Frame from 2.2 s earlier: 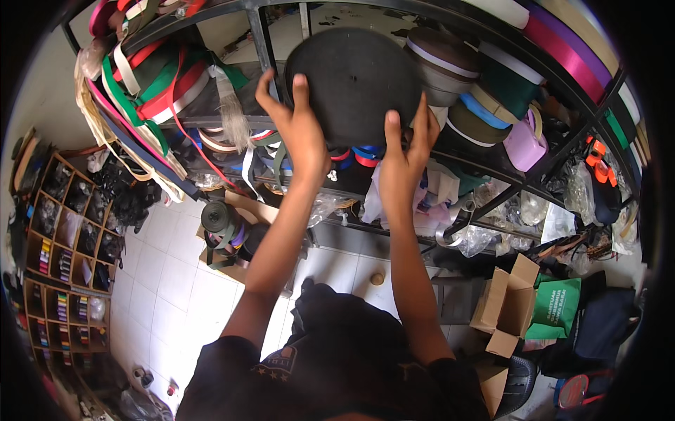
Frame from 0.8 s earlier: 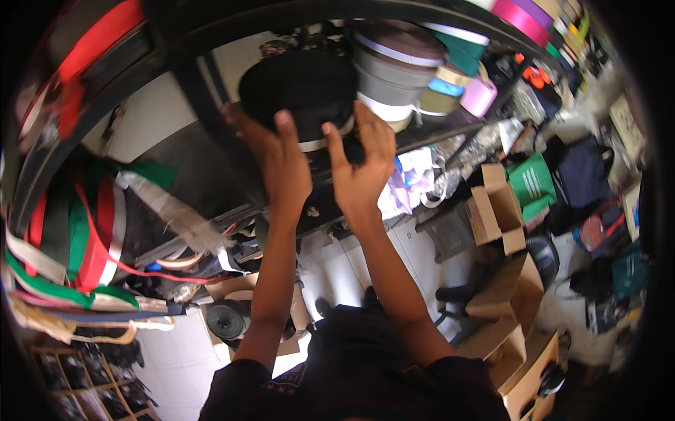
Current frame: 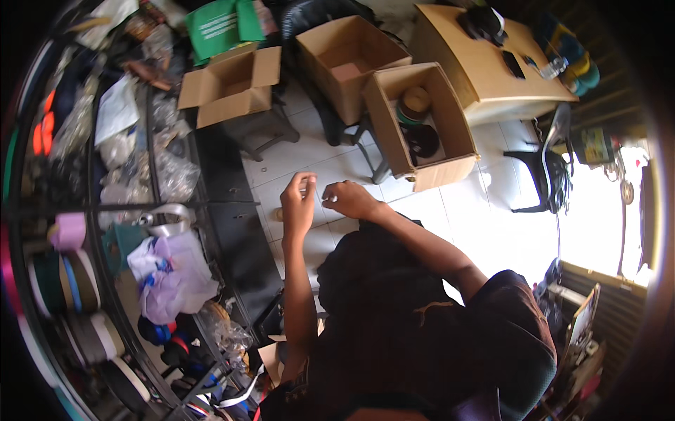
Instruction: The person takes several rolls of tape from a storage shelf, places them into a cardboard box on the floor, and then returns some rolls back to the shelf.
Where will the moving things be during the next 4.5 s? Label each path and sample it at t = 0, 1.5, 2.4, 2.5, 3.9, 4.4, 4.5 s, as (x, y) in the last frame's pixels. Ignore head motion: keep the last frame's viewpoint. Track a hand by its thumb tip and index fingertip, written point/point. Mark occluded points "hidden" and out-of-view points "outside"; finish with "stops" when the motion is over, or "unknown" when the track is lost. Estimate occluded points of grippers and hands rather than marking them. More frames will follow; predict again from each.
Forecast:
smooth brown webbing roll: hidden (388, 155) (401, 142) (405, 134) (267, 138) (106, 322) (94, 344)
left hand: (313, 177)/(314, 176) (384, 136)/(386, 136) (392, 137)/(408, 134) (396, 130)/(410, 124) (253, 148)/(252, 145) (116, 353)/(112, 347) (114, 366)/(100, 367)
right hand: (326, 204)/(327, 200) (390, 177)/(397, 168) (397, 148)/(413, 143) (401, 139)/(413, 136) (285, 117)/(282, 110) (106, 300)/(100, 266) (87, 321)/(79, 289)

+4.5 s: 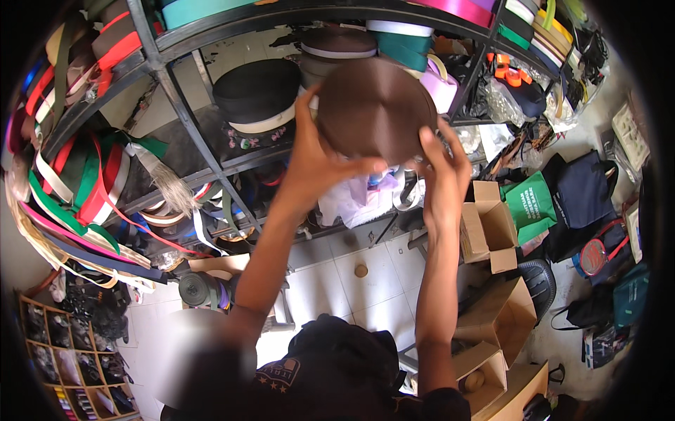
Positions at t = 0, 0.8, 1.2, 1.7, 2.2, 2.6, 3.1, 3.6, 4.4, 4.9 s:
smooth brown webbing roll: (377, 112) (333, 32) (344, 33) stops
navy blue webbing roll: hidden hidden hidden hidden (435, 388) (435, 388) (435, 388) (433, 384) (449, 385) (448, 385)
left hand: (381, 152)/(333, 94) (347, 38)/(321, 20) (338, 77)/(309, 61) (445, 313)/(443, 311) (445, 377)/(444, 374) (432, 383)/(430, 381) (446, 384)/(442, 379) (444, 369)/(442, 365) (449, 379)/(451, 382) (457, 386)/(453, 382)
right hand: (425, 132)/(432, 120) (350, 43)/(379, 34) (395, 133)/(404, 125) (434, 316)/(436, 310) (439, 379)/(437, 379) (427, 382)/(424, 383) (421, 380)/(416, 380) (425, 382)/(423, 398) (449, 389)/(447, 393) (448, 398)/(439, 397)

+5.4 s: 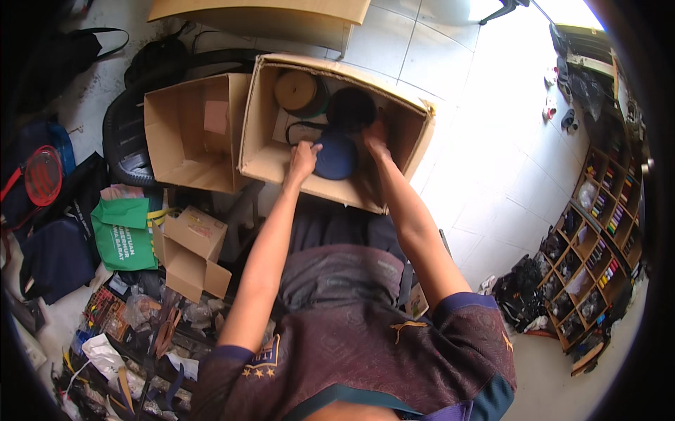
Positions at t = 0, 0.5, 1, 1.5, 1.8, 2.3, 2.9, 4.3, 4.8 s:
loosely wound dark brown roll: (351, 107) (347, 118) (368, 144) (354, 156) (309, 131) (421, 239) (348, 363) outside outside
navy blue webbing roll: (334, 156) (337, 158) (318, 142) stops
left hand: (322, 144)/(314, 151) (324, 148)/(316, 153) (325, 145)/(326, 130) (340, 155)/(329, 133) (300, 132)/(277, 107) (386, 262)/(308, 184) (310, 367)/(294, 352) outside outside
right hand: (359, 123)/(374, 108) (351, 127)/(360, 115) (379, 155)/(391, 130) (388, 177)/(395, 146) (387, 131)/(393, 101) (456, 182)/(478, 83) (324, 349)/(298, 334) outside outside

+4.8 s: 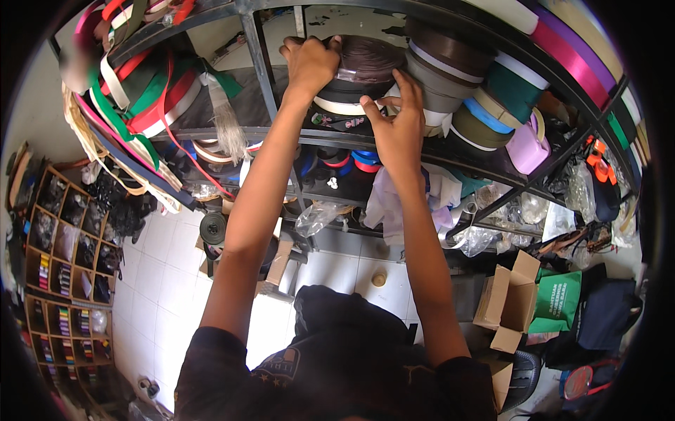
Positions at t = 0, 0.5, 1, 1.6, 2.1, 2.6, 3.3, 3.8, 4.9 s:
loosely wound dark brown roll: (365, 60) (361, 58) (353, 52) stops
navy blue webbing roll: outside outside outside outside outside (404, 416) (388, 411) outside outside
left hand: (339, 38)/(320, 52) (333, 50)/(314, 44) (426, 232)/(435, 224) (384, 398)/(386, 397) outside (384, 412)/(398, 405) (379, 403)/(397, 397) outside outside
right hand: (364, 101)/(395, 73) (361, 108)/(398, 74) (400, 236)/(416, 229) (374, 387)/(375, 387) outside/(368, 420) outside outside outside outside

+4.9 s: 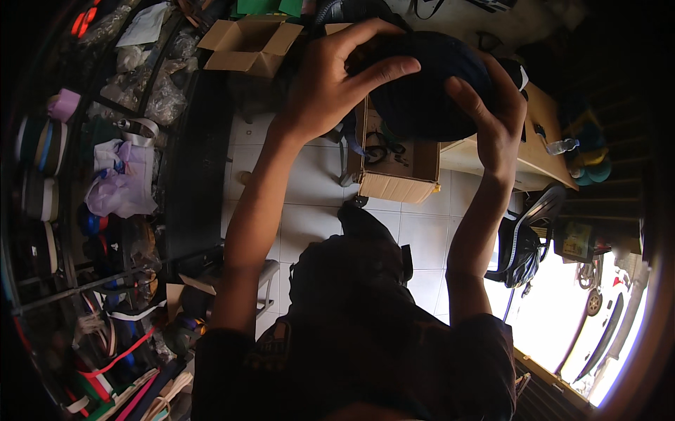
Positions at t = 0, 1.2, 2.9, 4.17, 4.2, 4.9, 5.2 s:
navy blue webbing roll: (427, 86) (132, 209) (108, 299) (79, 287) (78, 287) (91, 313) (98, 318)
left hand: (410, 71)/(399, 41) (75, 284)/(95, 275) (98, 340)/(99, 322) (90, 334)/(91, 318) (88, 335)/(90, 317) (81, 335)/(78, 320) (85, 337)/(80, 323)
right hand: (448, 81)/(453, 63) (85, 231)/(63, 195) (70, 304)/(56, 286) (57, 302)/(45, 284) (56, 302)/(43, 283) (66, 319)/(57, 310) (72, 325)/(66, 318)

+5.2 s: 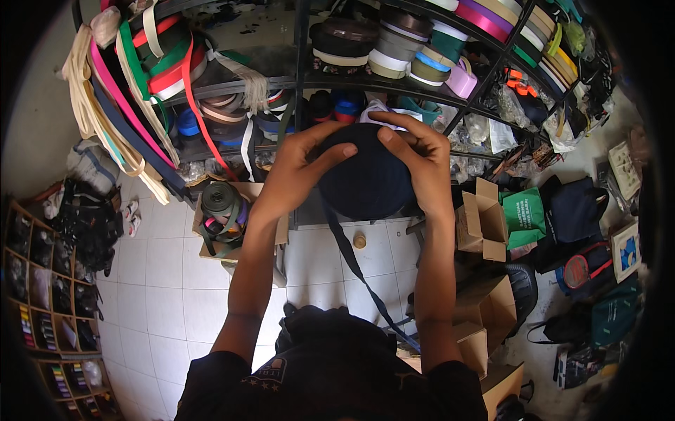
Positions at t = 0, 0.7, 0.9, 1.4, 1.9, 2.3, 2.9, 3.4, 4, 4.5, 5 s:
navy blue webbing roll: (367, 171) (329, 172) (338, 128) (347, 89) (379, 71) (395, 79) (413, 53) (414, 60) (411, 65) (400, 70) (380, 75)
left hand: (351, 144)/(351, 130) (321, 134)/(320, 129) (302, 120)/(312, 121) (308, 79)/(312, 82) (352, 62)/(350, 65) (380, 54)/(372, 58) (390, 38)/(389, 46) (401, 51)/(388, 63) (400, 49)/(391, 57) (396, 51)/(382, 56) (375, 58)/(363, 56)
right hand: (379, 135)/(374, 118) (336, 140)/(344, 109) (371, 110)/(388, 99) (357, 82)/(378, 72) (401, 61)/(411, 59) (403, 58)/(404, 43) (429, 45)/(431, 40) (427, 45)/(430, 38) (427, 55)/(428, 49) (414, 56)/(421, 46) (388, 58)/(399, 39)

